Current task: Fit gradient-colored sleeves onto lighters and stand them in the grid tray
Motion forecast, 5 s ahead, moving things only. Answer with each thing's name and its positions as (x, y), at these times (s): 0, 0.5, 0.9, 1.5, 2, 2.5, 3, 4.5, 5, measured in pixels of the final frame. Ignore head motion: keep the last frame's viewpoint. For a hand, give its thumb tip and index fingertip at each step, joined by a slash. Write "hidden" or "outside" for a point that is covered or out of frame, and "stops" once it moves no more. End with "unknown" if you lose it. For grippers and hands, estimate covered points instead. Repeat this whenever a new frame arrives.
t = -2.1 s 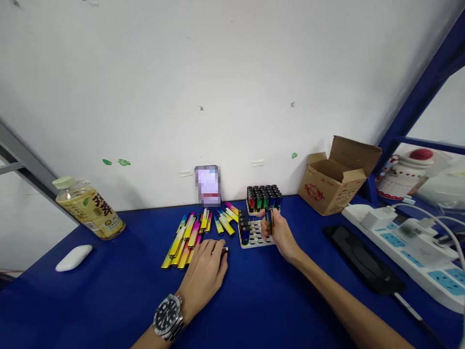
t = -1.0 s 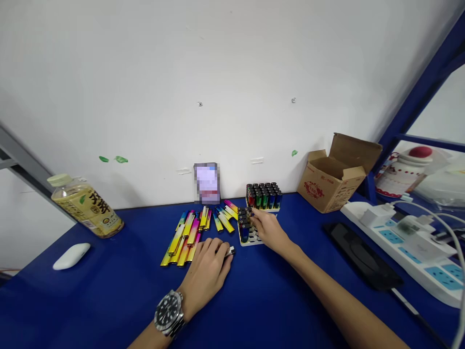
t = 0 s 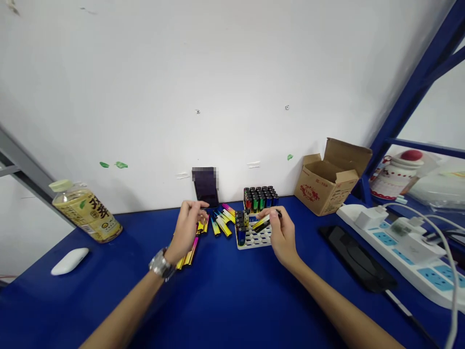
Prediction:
silver-yellow gradient lighter: (264, 220) (268, 214) (272, 221) (261, 219) (251, 222) (248, 222) (248, 220) hidden hidden
magenta gradient lighter: hidden hidden hidden (196, 227) (218, 243) (217, 253) (209, 255) (247, 222) (248, 223)
left hand: (199, 202)/(198, 210) (192, 179)/(188, 185) (195, 230)/(192, 231) (200, 230)/(197, 236) (225, 246)/(225, 247) (217, 238)/(222, 263) (211, 237)/(211, 264) (187, 234)/(183, 236) (182, 236)/(183, 236)
right hand: (272, 211)/(264, 217) (268, 210)/(265, 221) (271, 210)/(273, 228) (262, 211)/(259, 223) (255, 218)/(251, 227) (253, 218)/(255, 231) (254, 217)/(250, 225) (249, 226)/(251, 233) (249, 227)/(254, 234)

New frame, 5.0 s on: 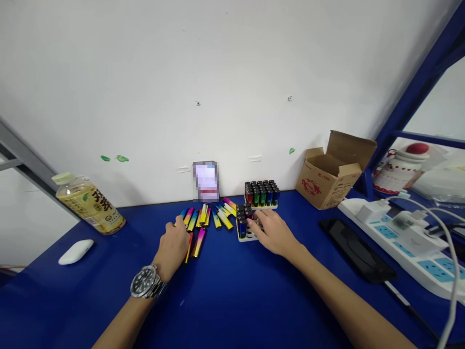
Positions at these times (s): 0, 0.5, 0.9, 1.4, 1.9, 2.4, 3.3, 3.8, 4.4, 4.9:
yellow gradient lighter with black top: hidden (205, 216) (243, 234) (259, 218) (262, 217) (254, 218) (250, 223) (250, 223) hidden hidden
gold gradient lighter with black top: hidden (195, 228) (219, 256) (218, 247) (223, 248) (222, 241) (212, 245) (216, 244) (255, 222) (256, 225)
left hand: (183, 228)/(185, 228) (204, 224)/(200, 221) (233, 249)/(231, 249) (226, 240)/(223, 247) (228, 248)/(229, 233) (227, 241)/(230, 235) (212, 231)/(213, 256) (213, 230)/(224, 252) (210, 230)/(207, 229) (203, 238)/(183, 234)
right hand: (250, 219)/(254, 226) (248, 224)/(245, 231) (239, 235)/(236, 238) (257, 213)/(272, 231) (257, 213)/(271, 230) (248, 220)/(252, 225) (255, 214)/(262, 234) (245, 236)/(256, 248) (261, 220)/(258, 220) (251, 228)/(260, 233)

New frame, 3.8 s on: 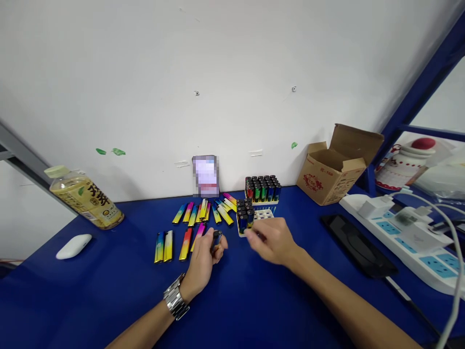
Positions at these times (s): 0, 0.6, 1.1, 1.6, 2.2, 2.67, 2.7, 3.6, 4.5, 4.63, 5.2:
gold gradient lighter with black top: (216, 239) (256, 217) (256, 220) (256, 221) (251, 222) (251, 222) (251, 222) hidden hidden hidden hidden
pink-yellow gradient lighter: (198, 235) (198, 235) (198, 235) (209, 242) (224, 255) (229, 244) (229, 244) (270, 222) (275, 202) (270, 195) (254, 203)
red-yellow gradient lighter: (185, 244) (185, 244) (185, 244) (199, 243) (215, 242) (211, 233) (210, 233) (209, 231) (210, 232) (210, 233) (215, 235)
left hand: (213, 225)/(224, 247) (210, 225)/(206, 224) (202, 233)/(182, 229) (205, 245)/(204, 238) (216, 241)/(215, 241) (215, 230)/(213, 230) (215, 229)/(213, 229) (215, 228)/(212, 228) (218, 228)/(214, 229) (218, 228)/(214, 229) (223, 230)/(220, 225)
right hand: (245, 231)/(256, 243) (262, 215)/(258, 216) (251, 224)/(260, 228) (250, 227)/(259, 229) (248, 234)/(260, 246) (224, 253)/(230, 245) (224, 254)/(229, 244) (258, 220)/(269, 240) (285, 190)/(266, 195) (269, 194)/(265, 193) (255, 207)/(248, 196)

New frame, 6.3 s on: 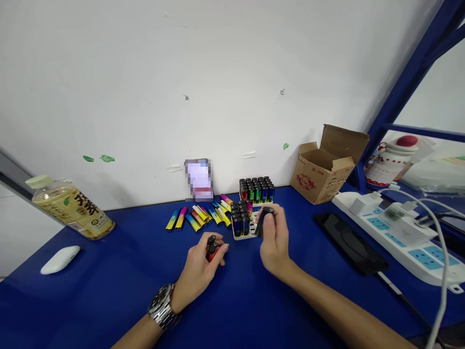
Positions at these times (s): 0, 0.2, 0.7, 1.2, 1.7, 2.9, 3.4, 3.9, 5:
blue-yellow gradient lighter: (261, 222) (274, 207) (266, 208) (261, 206) (258, 208) hidden hidden hidden hidden
silver-gold gradient lighter: hidden hidden hidden hidden hidden (210, 250) (211, 278) (211, 276) (213, 239)
red-yellow gradient lighter: (211, 250) (212, 250) (213, 251) (214, 249) (214, 248) (212, 236) (185, 239) (188, 241) (189, 238)
left hand: (225, 245)/(223, 239) (226, 245)/(222, 244) (226, 245)/(224, 246) (226, 244)/(223, 244) (227, 244)/(223, 243) (208, 225)/(209, 224) (188, 222)/(189, 245) (193, 229)/(191, 248) (187, 219)/(195, 242)
right hand: (267, 214)/(258, 216) (281, 197)/(273, 201) (261, 207)/(267, 219) (267, 198)/(253, 205) (254, 209)/(253, 207) (211, 268)/(223, 269) (223, 288)/(228, 281) (221, 283)/(226, 277) (224, 243)/(231, 240)

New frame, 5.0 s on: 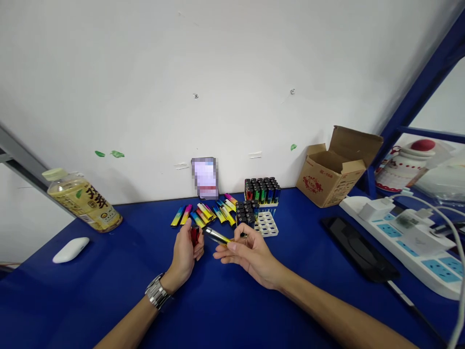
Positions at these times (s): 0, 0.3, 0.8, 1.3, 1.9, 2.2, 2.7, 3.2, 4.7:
silver-gold gradient lighter: (218, 238) (222, 240) (234, 243) (248, 243) (249, 243) (279, 205) (269, 211) (267, 208) hidden
red-yellow gradient lighter: (194, 236) (195, 235) (195, 235) (196, 235) (197, 234) (197, 235) (197, 236) (197, 235) (230, 242)
left hand: (193, 216)/(200, 239) (193, 216)/(200, 241) (195, 215)/(201, 240) (197, 216)/(202, 241) (197, 215)/(202, 241) (198, 216)/(203, 241) (198, 217)/(203, 241) (198, 217)/(203, 241) (224, 237)/(224, 240)
right hand: (229, 242)/(235, 239) (230, 242)/(217, 235) (228, 261)/(237, 257) (236, 256)/(253, 260) (233, 255)/(255, 263) (292, 193)/(267, 206) (259, 206)/(256, 213) (267, 201)/(264, 205) (226, 249)/(226, 240)

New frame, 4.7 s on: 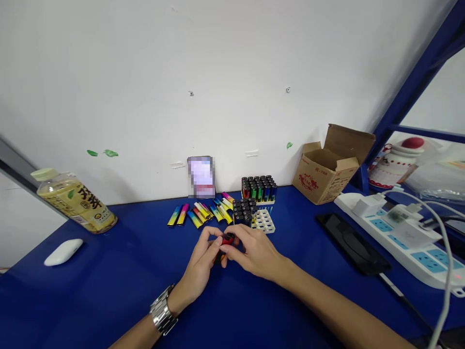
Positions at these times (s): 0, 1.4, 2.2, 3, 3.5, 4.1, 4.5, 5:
red-yellow gradient lighter: (227, 240) (257, 214) hidden (254, 218) (254, 218) hidden hidden hidden
blue-yellow gradient lighter: (194, 218) (200, 234) (249, 229) (270, 217) (262, 208) (258, 220) stops
pink-yellow gradient lighter: (182, 214) (182, 214) (182, 214) (193, 224) (197, 230) (207, 223) (207, 224) (205, 230)
left hand: (221, 236)/(222, 239) (205, 232)/(199, 224) (209, 233)/(208, 227) (196, 225)/(191, 228) (200, 231)/(195, 225) (209, 227)/(211, 223) (207, 225)/(212, 229) (214, 228)/(207, 228)
right hand: (223, 248)/(224, 238) (249, 219)/(257, 206) (250, 221)/(245, 227) (269, 207)/(269, 224) (263, 201)/(260, 211) (263, 211)/(258, 216) stops

